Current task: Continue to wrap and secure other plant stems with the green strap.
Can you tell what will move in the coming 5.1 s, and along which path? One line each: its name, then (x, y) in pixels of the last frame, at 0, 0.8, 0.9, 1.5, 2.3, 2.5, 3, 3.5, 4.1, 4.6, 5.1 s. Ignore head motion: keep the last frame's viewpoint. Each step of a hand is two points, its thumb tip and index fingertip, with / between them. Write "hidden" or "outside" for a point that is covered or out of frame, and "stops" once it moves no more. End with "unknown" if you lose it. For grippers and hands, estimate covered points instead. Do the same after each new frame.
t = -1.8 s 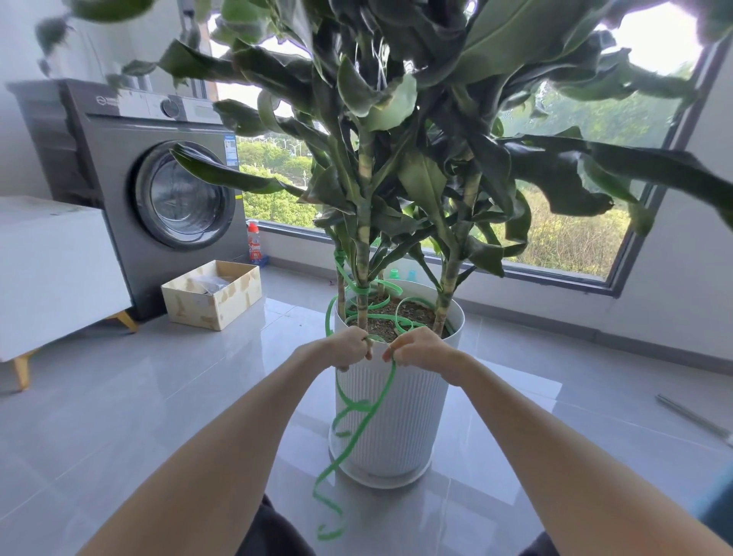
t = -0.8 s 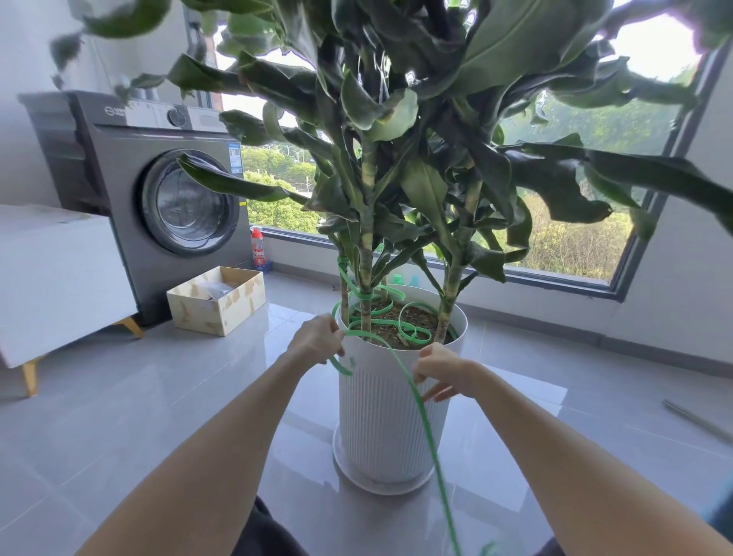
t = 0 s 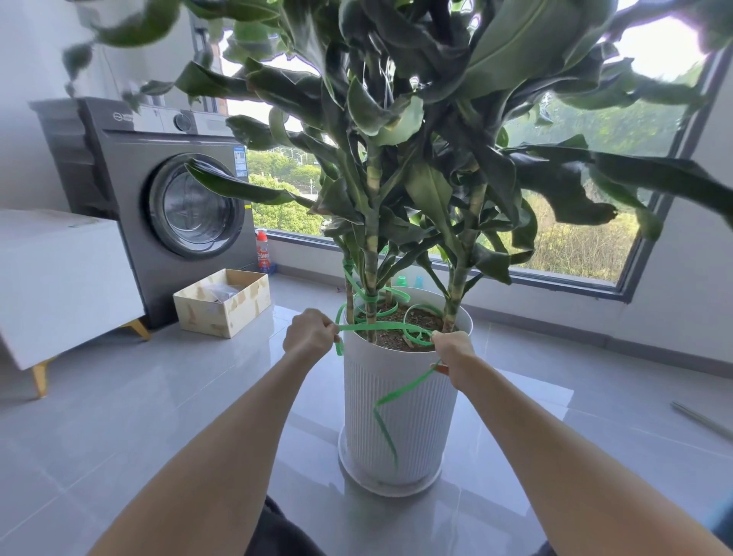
green plastic strap: (384, 327) (381, 318) (381, 318) (381, 319) (371, 301) stops
left hand: (333, 323)/(336, 333) (370, 303)/(367, 309) (371, 304)/(366, 308) (351, 297)/(357, 305) (369, 291)/(360, 294) (356, 299)/(356, 302) (361, 297)/(361, 304) (366, 309)/(362, 303) (374, 311)/(361, 302) (372, 318)/(360, 307) (375, 309)/(366, 302)
right hand: (433, 335)/(431, 341) (399, 329)/(387, 327) (394, 330)/(392, 325) (401, 304)/(402, 305) (381, 294)/(386, 300) (383, 297)/(384, 300) (384, 298)/(384, 301) (391, 300)/(390, 302) stops

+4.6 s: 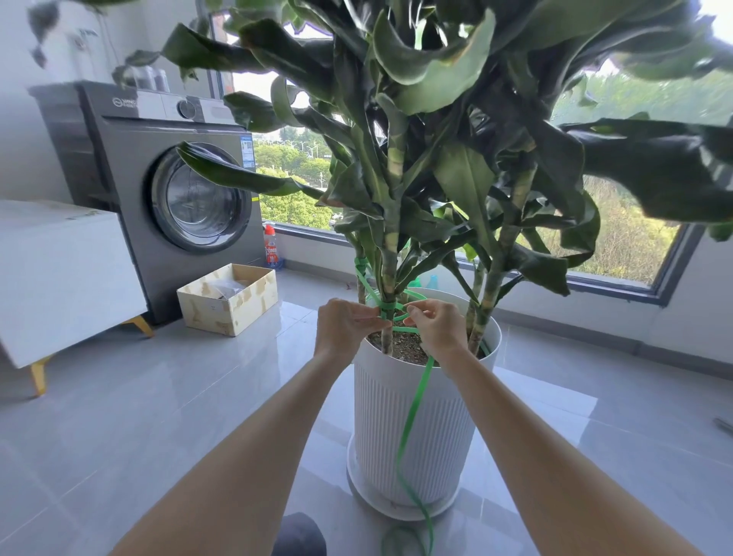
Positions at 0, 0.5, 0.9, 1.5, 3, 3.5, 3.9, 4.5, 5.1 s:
green plastic strap: (391, 307) (390, 308) (399, 317) (399, 317) (391, 345) (404, 329) (399, 328) (394, 321) (387, 310)
left hand: (389, 328)/(376, 315) (393, 318)/(382, 309) (397, 303)/(382, 309) (397, 297)/(384, 292) (387, 324)/(389, 319) (385, 321)/(391, 316) (388, 320)/(391, 315) (380, 322)/(389, 318) (376, 314)/(373, 316)
right hand: (411, 304)/(407, 305) (411, 306)/(408, 306) (411, 308)/(408, 307) (409, 321)/(407, 320) (402, 373)/(395, 363) (422, 318)/(419, 317) (398, 304)/(401, 306) (397, 299)/(399, 303) (397, 299)/(400, 300)

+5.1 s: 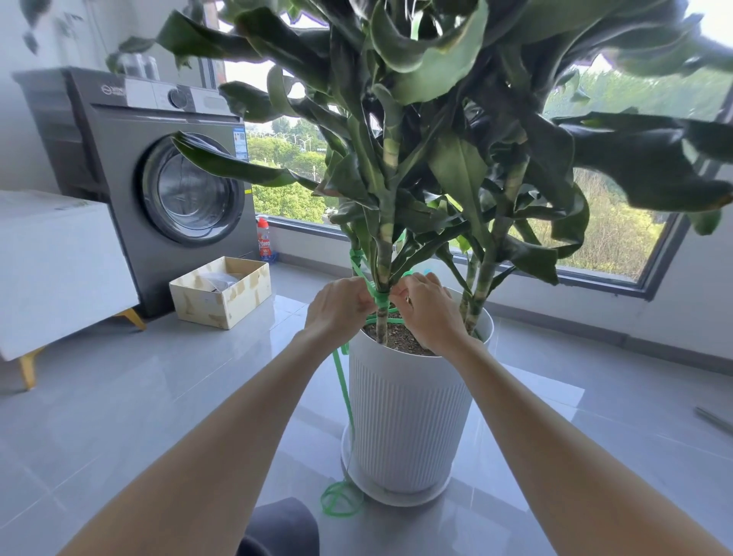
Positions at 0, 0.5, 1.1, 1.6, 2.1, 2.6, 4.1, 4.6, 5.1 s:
left hand: (372, 304)/(369, 306) (369, 301)/(365, 304) (374, 300)/(370, 298) (374, 295)/(369, 290) (377, 300)/(372, 295) stops
right hand: (393, 289)/(395, 291) (392, 290)/(396, 291) (393, 289)/(392, 291) (415, 291)/(406, 293) (428, 292)/(418, 294) (413, 287)/(407, 284) (400, 306)/(409, 269) (393, 294)/(398, 289) (393, 294)/(394, 287)

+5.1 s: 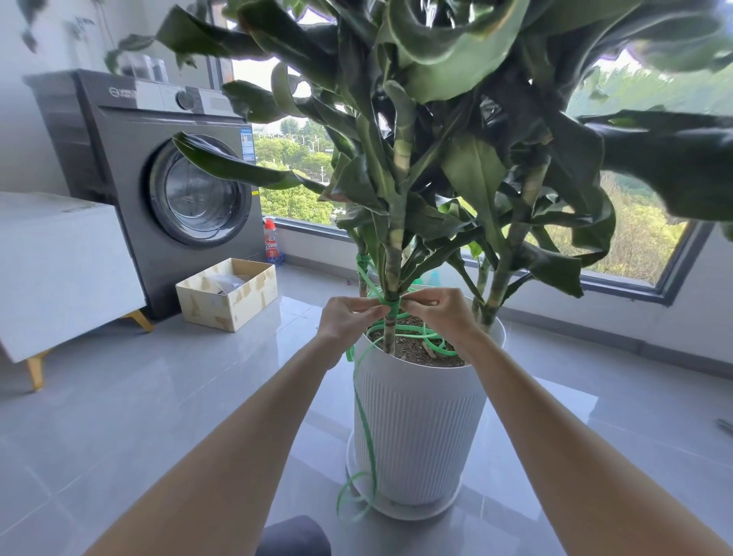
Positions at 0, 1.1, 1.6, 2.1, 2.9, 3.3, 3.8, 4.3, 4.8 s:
green plastic strap: (393, 307) (397, 311) (407, 313) (440, 316) (492, 335) (481, 330) (467, 340) (466, 341) (470, 312)
left hand: (389, 307)/(382, 299) (392, 306)/(387, 297) (387, 304)/(384, 300) (404, 300)/(386, 334) (454, 298)/(450, 304) (454, 297)/(451, 295) (455, 298)/(454, 298) (458, 300)/(454, 298) (460, 303)/(456, 299)
right hand: (400, 302)/(401, 295) (408, 306)/(408, 302) (423, 317)/(424, 334) (481, 323)/(482, 347) (520, 302)/(518, 312) (496, 308)/(480, 313) (482, 306)/(473, 314) (479, 304)/(482, 315) (504, 303)/(517, 316)

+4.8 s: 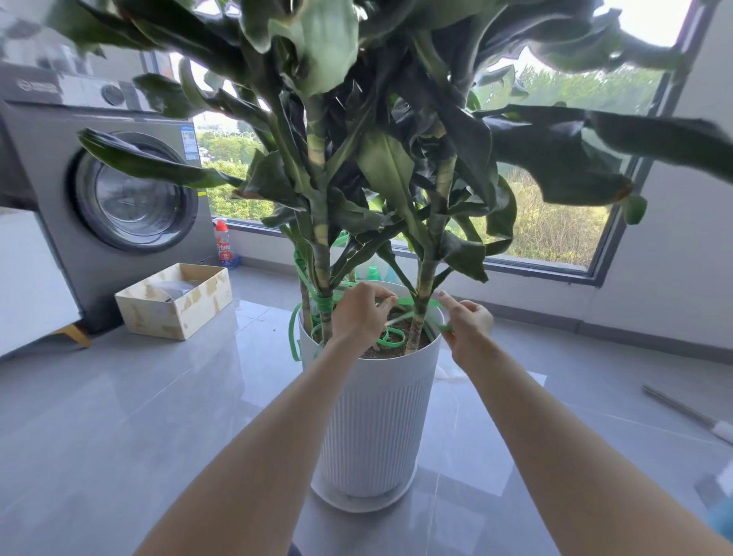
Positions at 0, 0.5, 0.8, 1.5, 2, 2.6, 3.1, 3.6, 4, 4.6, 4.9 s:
green plastic strap: (405, 303) (398, 302) (395, 304) (364, 302) (362, 301) (386, 307) (370, 315) (369, 314) (368, 315) (368, 312) (369, 308)
left hand: (393, 295)/(392, 291) (369, 306)/(371, 295) (367, 312)/(372, 307) (437, 325)/(432, 334) (413, 321)/(424, 332) (380, 321)/(386, 334) (338, 313)/(333, 321) (331, 313)/(323, 318) (330, 318)/(321, 319) (328, 314)/(325, 318) (326, 309)/(321, 309)
right hand: (436, 292)/(449, 304) (444, 321)/(436, 349) (431, 384)/(435, 409) (419, 421)/(428, 447) (428, 453)/(435, 466) (434, 461)/(440, 473) (408, 477)/(399, 443) (423, 334)/(418, 315) (417, 342)/(416, 310) (415, 335)/(419, 307) (413, 338)/(416, 305)

